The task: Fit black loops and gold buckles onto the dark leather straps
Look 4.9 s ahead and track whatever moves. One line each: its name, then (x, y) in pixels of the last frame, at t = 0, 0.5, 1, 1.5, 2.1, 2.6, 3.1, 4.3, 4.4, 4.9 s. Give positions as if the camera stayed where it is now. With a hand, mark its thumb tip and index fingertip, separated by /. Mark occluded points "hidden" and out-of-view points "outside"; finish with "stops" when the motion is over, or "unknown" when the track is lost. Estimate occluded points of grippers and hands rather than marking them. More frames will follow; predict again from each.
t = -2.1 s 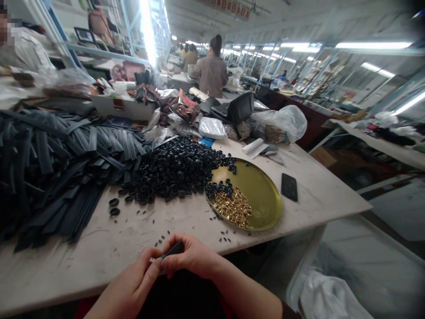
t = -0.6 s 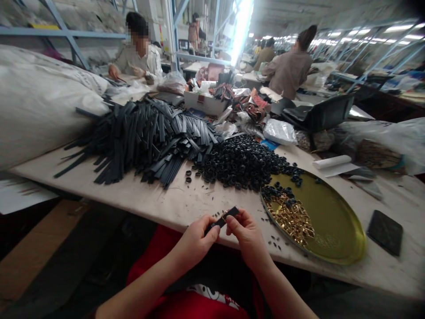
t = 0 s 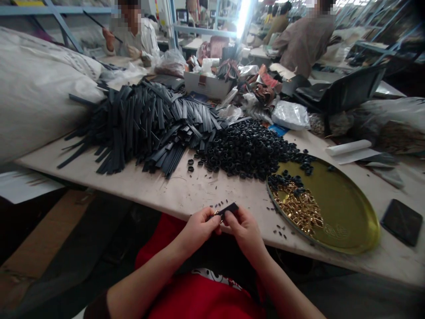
dark leather strap: (224, 212) (219, 212) (215, 190) (211, 198) (201, 216) (205, 210) (213, 209) (218, 227) (221, 226) (216, 215)
gold buckle: (218, 218) (212, 213) (207, 197) (208, 202) (209, 209) (218, 209) (220, 207) (229, 223) (234, 220) (228, 213)
small black loop: hidden hidden hidden (222, 196) (212, 213) (216, 214) hidden hidden hidden hidden
left hand: (221, 217)/(219, 224) (223, 215)/(218, 214) (214, 193)/(213, 201) (212, 201)/(213, 208) (210, 215)/(209, 206) (214, 211)/(209, 212) (218, 214)/(220, 220) (220, 232)/(225, 224) (221, 230)/(224, 221) (222, 218)/(219, 228)
right hand: (225, 214)/(225, 218) (225, 207)/(222, 217) (230, 175)/(228, 178) (224, 193)/(222, 193) (220, 207)/(217, 208) (217, 212)/(218, 213) (224, 204)/(219, 207) (223, 226)/(220, 225) (226, 222)/(221, 222) (223, 213)/(218, 208)

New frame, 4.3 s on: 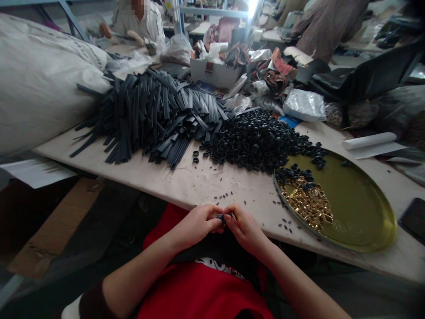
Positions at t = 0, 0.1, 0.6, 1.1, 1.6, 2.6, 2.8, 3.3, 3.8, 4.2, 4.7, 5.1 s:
dark leather strap: (220, 217) (224, 216) (219, 203) (222, 190) (205, 185) (210, 186) stops
dark leather strap: hidden hidden hidden hidden hidden (193, 175) (195, 189) (194, 197) (196, 184) (189, 213) (198, 190) (208, 189)
gold buckle: (232, 214) (237, 211) (231, 204) hidden hidden (236, 194) stops
small black loop: hidden hidden hidden hidden hidden hidden hidden hidden hidden hidden (213, 170) (216, 183)
left hand: (222, 222)/(227, 215) (224, 220)/(227, 212) (224, 209)/(222, 218) (222, 196)/(220, 206) (179, 151)/(181, 151) (185, 180)/(184, 180) (198, 189)/(196, 189) (199, 190)/(203, 185) (195, 184)/(195, 191) (197, 196)/(202, 195) (198, 192)/(199, 195) (208, 191)/(209, 199)
right hand: (225, 216)/(223, 216) (228, 213)/(224, 213) (226, 204)/(221, 199) (228, 191)/(220, 188) (228, 187)/(227, 183) (232, 176)/(231, 170) (223, 164)/(218, 160) (222, 165)/(219, 165) (216, 169)/(214, 167) (221, 171)/(220, 171) (218, 172)/(213, 167) (218, 185)/(215, 180)

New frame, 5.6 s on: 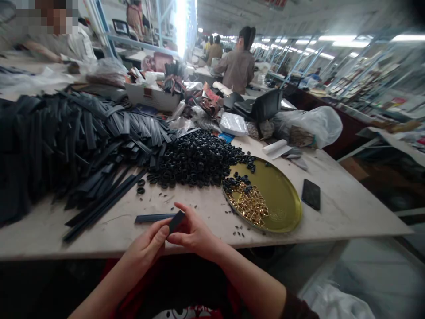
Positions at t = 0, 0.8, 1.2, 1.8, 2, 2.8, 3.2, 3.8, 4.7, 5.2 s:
dark leather strap: (173, 224) (179, 239) (180, 237) (164, 219) (167, 221) (166, 240) (168, 243) (171, 244) (169, 225) (165, 236)
gold buckle: hidden hidden (221, 196) (175, 218) (176, 221) (170, 237) (164, 252) (167, 248) (188, 218) (178, 230)
small black loop: hidden hidden hidden hidden hidden hidden hidden hidden (206, 188) (177, 227)
left hand: (168, 228)/(172, 225) (176, 245)/(174, 253) (180, 242)/(178, 250) (172, 222)/(175, 226) (174, 224)/(175, 227) (166, 248)/(174, 250) (168, 253)/(168, 262) (167, 249)/(168, 259) (172, 225)/(172, 234) (173, 235)/(174, 242)
right hand: (170, 236)/(174, 207) (231, 198)/(230, 198) (221, 200)/(216, 192) (175, 222)/(174, 212) (175, 226)/(171, 222) (171, 234)/(169, 230) (170, 245)/(171, 251) (171, 245)/(174, 247) (207, 186)/(206, 187) (178, 225)/(181, 223)

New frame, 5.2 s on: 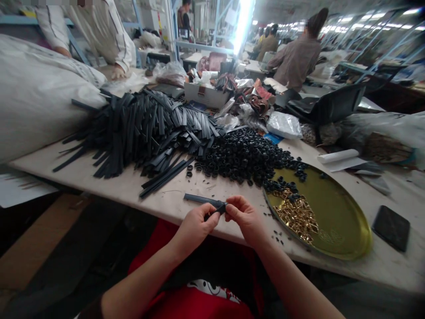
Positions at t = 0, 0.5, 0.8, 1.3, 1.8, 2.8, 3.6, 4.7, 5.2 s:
dark leather strap: (214, 212) (212, 222) (206, 218) (212, 214) (217, 223) (217, 213) (204, 200) stops
dark leather strap: hidden hidden hidden hidden hidden hidden hidden (211, 222) (223, 197)
gold buckle: (222, 212) (212, 218) (213, 215) (226, 208) (232, 215) (231, 209) stops
small black loop: (224, 207) (218, 222) hidden hidden hidden hidden hidden hidden hidden
left hand: (220, 213)/(219, 219) (213, 225)/(216, 216) (214, 218)/(209, 213) (214, 217)/(216, 215) (223, 228)/(224, 223) (220, 215)/(216, 226) (179, 179)/(183, 173) (215, 218)/(221, 213) (222, 198)/(222, 207)
right hand: (226, 205)/(227, 205) (219, 219)/(218, 219) (220, 214)/(216, 216) (218, 206)/(223, 212) (223, 213)/(222, 216) (223, 206)/(219, 209) (231, 188)/(230, 181) (242, 191)/(241, 191) (235, 190)/(231, 188)

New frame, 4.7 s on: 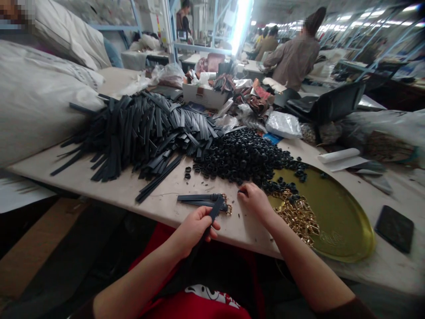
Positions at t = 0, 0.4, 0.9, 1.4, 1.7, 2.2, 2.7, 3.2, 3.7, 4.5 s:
dark leather strap: (208, 225) (220, 199) (216, 217) (222, 219) (226, 221) (231, 218) (219, 206) (216, 225) (218, 224) (220, 222)
gold buckle: hidden hidden hidden hidden hidden hidden (231, 208) (226, 215) (215, 226) (214, 225)
small black loop: hidden (229, 194) (220, 215) hidden hidden hidden hidden hidden hidden hidden
left hand: (212, 221)/(218, 216) (219, 201)/(219, 210) (217, 217)/(218, 225) unknown
right hand: (240, 193)/(239, 192) (232, 192)/(229, 190) (224, 213)/(220, 208) (236, 227)/(239, 205) (281, 211)/(280, 210) (277, 207)/(280, 208) (228, 215)/(230, 214) (231, 216)/(230, 209) (218, 227)/(216, 223) (218, 224)/(221, 228)

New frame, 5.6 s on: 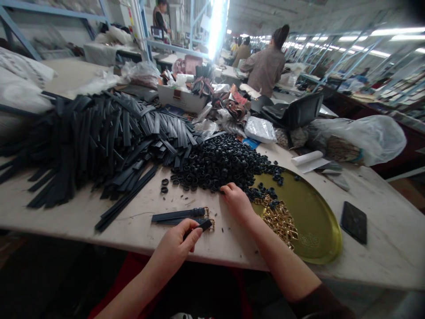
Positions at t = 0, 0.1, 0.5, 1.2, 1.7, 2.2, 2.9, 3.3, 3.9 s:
dark leather strap: (198, 229) (198, 230) (197, 227) (188, 252) (186, 250) (193, 255) (196, 275) (196, 266) (199, 258)
gold buckle: (212, 226) (212, 227) hidden hidden (198, 246) (208, 243) hidden hidden hidden
small black loop: (221, 191) (223, 192) (209, 222) (196, 247) hidden hidden hidden hidden hidden
left hand: (201, 229)/(200, 235) (200, 231)/(198, 238) (200, 230)/(200, 232) (193, 255)/(197, 241) (195, 249)/(188, 245) (195, 260)/(194, 257) (198, 283)/(199, 278) (200, 272)/(199, 268) (200, 264)/(199, 262)
right hand: (225, 195)/(220, 192) (225, 195)/(221, 192) (214, 217)/(215, 220) (202, 244)/(202, 241) (200, 251)/(194, 254) (197, 244)/(205, 239) (199, 267)/(203, 262) (201, 260)/(204, 254) (200, 258)/(203, 254)

